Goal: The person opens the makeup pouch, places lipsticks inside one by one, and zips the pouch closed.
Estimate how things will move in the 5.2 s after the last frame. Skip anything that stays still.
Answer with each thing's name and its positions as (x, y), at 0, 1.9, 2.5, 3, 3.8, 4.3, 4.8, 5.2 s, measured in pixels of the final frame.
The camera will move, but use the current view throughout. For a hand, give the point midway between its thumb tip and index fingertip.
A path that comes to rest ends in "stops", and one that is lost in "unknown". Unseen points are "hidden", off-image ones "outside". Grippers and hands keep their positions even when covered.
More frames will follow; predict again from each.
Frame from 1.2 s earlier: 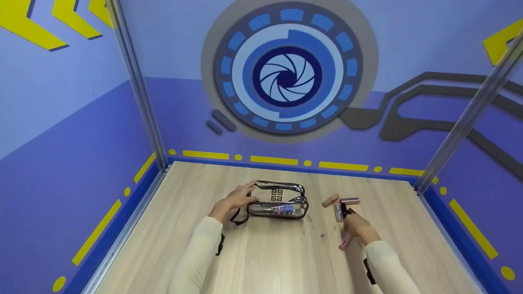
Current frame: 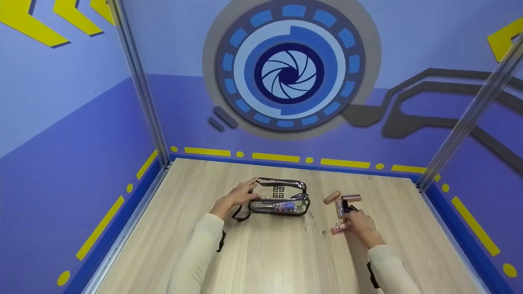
black lipstick: (346, 207) (346, 207) (346, 207) (346, 207) (346, 207) (349, 210) (348, 217) (349, 211)

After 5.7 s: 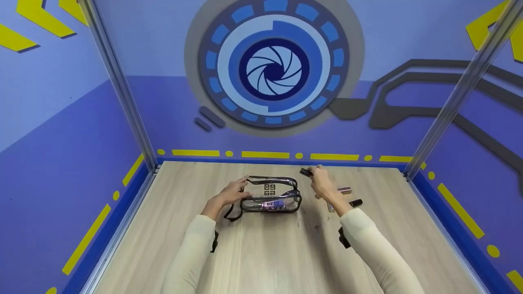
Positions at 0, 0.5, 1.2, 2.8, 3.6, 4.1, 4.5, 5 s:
black lipstick: (308, 173) (281, 187) (273, 188) hidden hidden hidden hidden hidden
black lipstick with gold band: (354, 203) (354, 203) (354, 203) (354, 203) (354, 206) (355, 213) (347, 188) (303, 168)
right hand: (312, 178) (286, 188) (278, 189) (357, 211) (357, 215) (362, 219) (351, 195) (302, 172)

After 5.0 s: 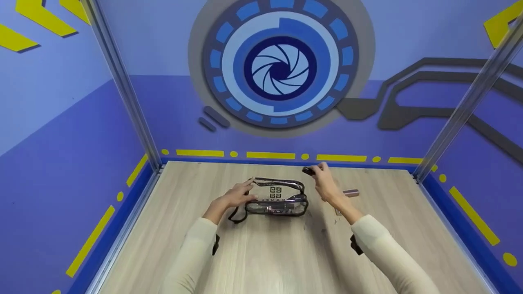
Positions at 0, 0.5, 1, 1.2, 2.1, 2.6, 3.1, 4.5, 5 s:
black lipstick with gold band: (311, 171) (280, 186) (279, 198) (280, 198) hidden hidden hidden hidden hidden
silver lipstick: (337, 209) (337, 209) (337, 209) (337, 209) hidden hidden (336, 204) (283, 187) (283, 196)
right hand: (309, 174) (285, 188) (284, 199) (285, 199) (329, 197) (337, 209) (338, 213) (289, 191) (284, 198)

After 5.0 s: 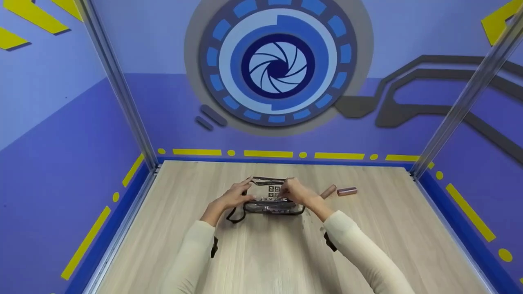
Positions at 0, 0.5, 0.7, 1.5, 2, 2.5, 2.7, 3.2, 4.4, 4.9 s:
rose-gold lipstick: (328, 192) (328, 192) (328, 192) (329, 191) (330, 190) (328, 192) (330, 198) (335, 199) (311, 179) (285, 187)
right hand: (282, 197) (284, 199) (287, 189) (321, 194) (327, 203) (328, 204) (327, 209) (331, 209) (314, 182) (286, 188)

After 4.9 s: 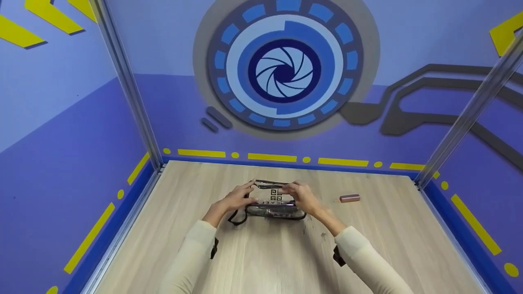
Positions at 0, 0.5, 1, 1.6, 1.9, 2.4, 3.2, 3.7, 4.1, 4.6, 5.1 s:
rose-gold lipstick: (288, 191) (283, 197) (284, 201) hidden hidden hidden hidden hidden hidden hidden hidden
metallic mauve lipstick: (350, 198) (350, 198) (350, 198) (350, 198) (350, 198) (350, 198) (339, 209) (332, 219) (315, 188) (286, 191) (284, 200)
right hand: (288, 192) (285, 200) (289, 197) (315, 189) (334, 197) (345, 200) (342, 211) (333, 220) (315, 189) (290, 194) (285, 200)

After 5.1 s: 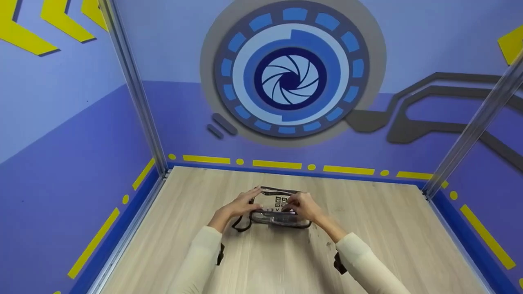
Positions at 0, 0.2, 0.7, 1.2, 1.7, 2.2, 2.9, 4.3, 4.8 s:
right hand: (290, 207) (290, 207) (295, 205) (306, 203) (316, 209) (315, 222) (315, 217) (315, 214) (315, 209)

